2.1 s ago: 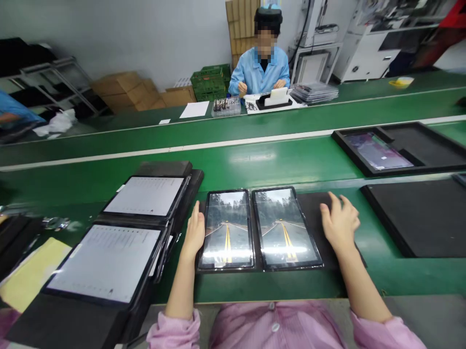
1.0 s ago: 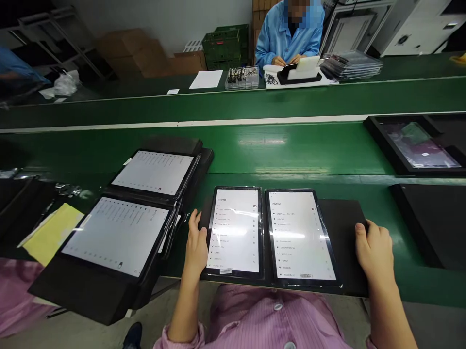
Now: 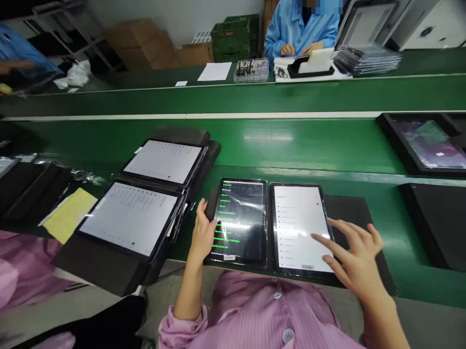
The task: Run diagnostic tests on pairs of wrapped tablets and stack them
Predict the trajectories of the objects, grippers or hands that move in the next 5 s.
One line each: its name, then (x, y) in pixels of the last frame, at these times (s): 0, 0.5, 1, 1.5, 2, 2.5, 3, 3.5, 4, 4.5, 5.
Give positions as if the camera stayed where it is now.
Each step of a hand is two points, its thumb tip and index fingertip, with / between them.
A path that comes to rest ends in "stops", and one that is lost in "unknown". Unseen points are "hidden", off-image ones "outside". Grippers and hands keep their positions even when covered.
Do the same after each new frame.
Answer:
left hand: (213, 218)/(204, 200) (218, 220)/(206, 199) (213, 225)/(222, 205) (199, 227)/(214, 203) (204, 211)/(211, 198) (262, 196)/(267, 181) (259, 198)/(262, 181) (247, 183)/(250, 180) (264, 177)/(250, 183) (263, 175)/(251, 180) (253, 167)/(246, 169)
right hand: (320, 253)/(311, 240) (296, 254)/(290, 236) (319, 247)/(322, 222) (313, 243)/(312, 220) (325, 231)/(324, 205) (316, 194)/(297, 190) (321, 191)/(299, 194) (326, 185)/(303, 187) (304, 168)/(296, 184) (299, 174)/(303, 183) (305, 181)/(307, 179)

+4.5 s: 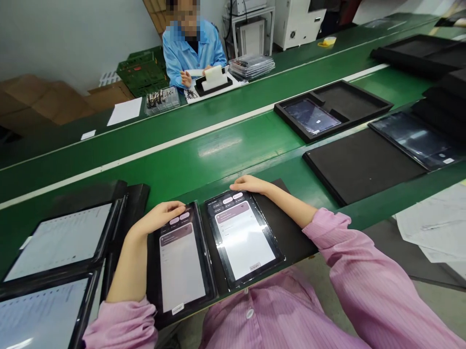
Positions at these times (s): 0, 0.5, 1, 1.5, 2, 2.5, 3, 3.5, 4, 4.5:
left hand: (190, 207)/(188, 214) (177, 204)/(179, 205) (179, 208)/(182, 206) (180, 218)/(184, 206) (196, 225)/(204, 222) (201, 250)/(206, 214) (201, 237)/(207, 216) (205, 241)/(208, 224) (199, 225)/(209, 222) (200, 223)/(209, 222)
right hand: (226, 188)/(237, 193) (233, 192)/(236, 189) (227, 182)/(238, 187) (238, 202)/(223, 178) (263, 210)/(261, 206) (264, 212)/(262, 202) (260, 216)/(261, 200) (262, 208)/(264, 206) (265, 208)/(264, 202) (265, 208)/(263, 201)

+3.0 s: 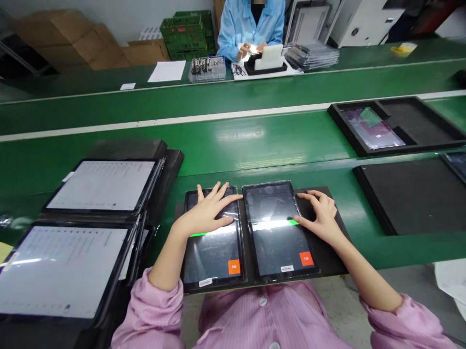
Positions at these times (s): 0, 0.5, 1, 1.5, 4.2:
left hand: (231, 217)/(240, 199) (234, 222)/(238, 206) (233, 205)/(241, 205) (234, 203)/(240, 205) unknown
right hand: (293, 215)/(297, 198) (299, 207)/(298, 205) (301, 208)/(299, 201) (301, 208)/(298, 200) (293, 204)/(291, 192)

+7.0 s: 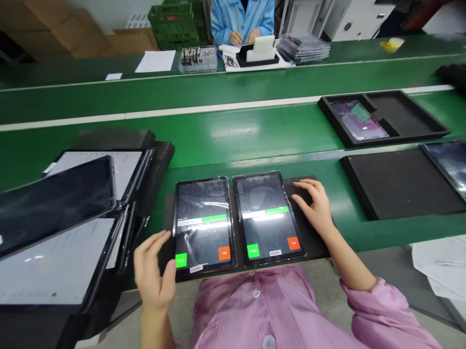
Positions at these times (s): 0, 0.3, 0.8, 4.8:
left hand: (175, 254)/(174, 233) (173, 250)/(167, 226) (178, 257)/(163, 226) unknown
right hand: (295, 194)/(293, 186) (262, 269)/(257, 255) (260, 267)/(257, 257) unknown

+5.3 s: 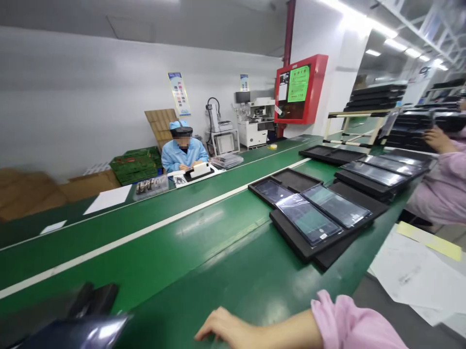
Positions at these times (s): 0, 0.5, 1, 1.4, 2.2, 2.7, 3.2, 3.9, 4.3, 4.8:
stack of black foam trays: (73, 310) (73, 310) (73, 310) (73, 310) (73, 310) (73, 310) (73, 310) outside outside outside
wrapped tablet with dark screen and two labels: hidden (266, 235) (283, 172) (303, 170) (283, 189) (268, 204) stops
black two-slot foam tray: (285, 186) (285, 186) (285, 186) (280, 186) (235, 219) (234, 220) (256, 211) stops
wrapped tablet with dark screen: (272, 191) (272, 191) (272, 191) (272, 191) (214, 230) (212, 232) (241, 220) stops
right hand: outside/(182, 343) (284, 252)/(281, 238) (293, 173)/(296, 172) (316, 174)/(319, 172) unknown

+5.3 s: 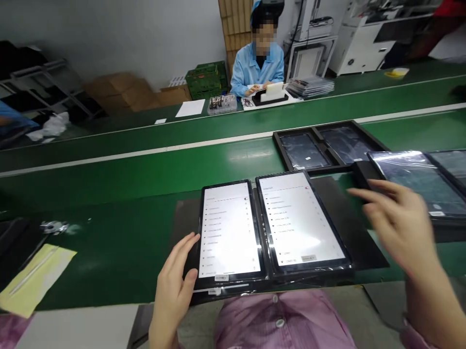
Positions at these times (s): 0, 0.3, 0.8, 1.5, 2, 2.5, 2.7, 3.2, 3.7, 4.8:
left hand: (192, 264)/(196, 235) (204, 267)/(208, 240) (188, 246)/(192, 214) (186, 271)/(201, 228) (190, 265)/(206, 228) (192, 262)/(205, 224) (193, 261)/(205, 221) (183, 225)/(193, 203) (243, 201)/(251, 180) (235, 175)/(229, 179)
right hand: (322, 226)/(310, 205) (286, 260)/(277, 240) (323, 233)/(291, 224) (341, 240)/(313, 224) (323, 237)/(289, 218) (335, 229)/(299, 206) (366, 216)/(316, 198) (353, 186)/(316, 176) (302, 166)/(281, 174) (305, 156)/(289, 167)

